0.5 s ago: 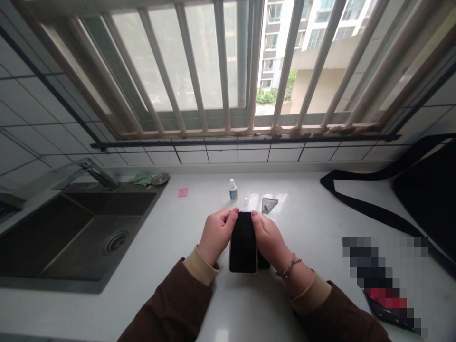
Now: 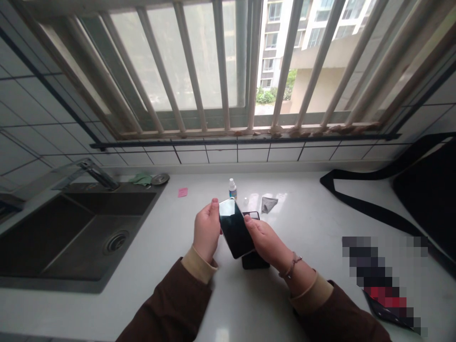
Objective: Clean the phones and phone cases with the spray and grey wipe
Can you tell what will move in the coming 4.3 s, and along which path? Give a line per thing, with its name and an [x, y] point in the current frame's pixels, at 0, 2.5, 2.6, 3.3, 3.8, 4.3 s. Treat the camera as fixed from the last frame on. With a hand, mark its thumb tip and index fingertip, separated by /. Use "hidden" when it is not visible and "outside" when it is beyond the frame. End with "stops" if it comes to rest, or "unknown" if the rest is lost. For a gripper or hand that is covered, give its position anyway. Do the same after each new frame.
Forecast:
black phone with light-coloured edges: [236, 228] [230, 217] [231, 219] [225, 232] [225, 235] [225, 236]
left hand: [219, 201]/[222, 217] [210, 198]/[215, 206] [216, 199]/[217, 204] [234, 224]/[217, 202] [231, 226]/[216, 205] [231, 225]/[219, 211]
right hand: [245, 215]/[243, 238] [245, 216]/[243, 232] [243, 218]/[243, 233] [244, 224]/[245, 220] [241, 235]/[243, 220] [241, 233]/[244, 223]

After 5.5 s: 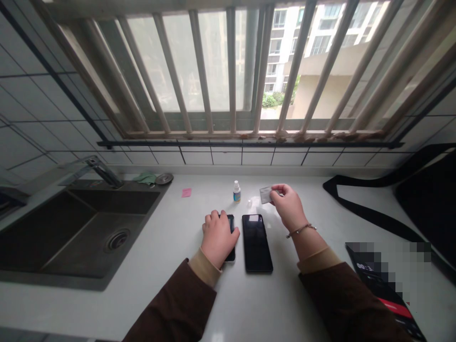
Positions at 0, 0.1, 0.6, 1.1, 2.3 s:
small grey wipe: [266, 195] [265, 193] hidden hidden [270, 204]
right hand: [272, 192]/[271, 188] [271, 190]/[269, 187] [255, 199]/[254, 193] [244, 186]/[244, 182] [234, 192]/[233, 181]

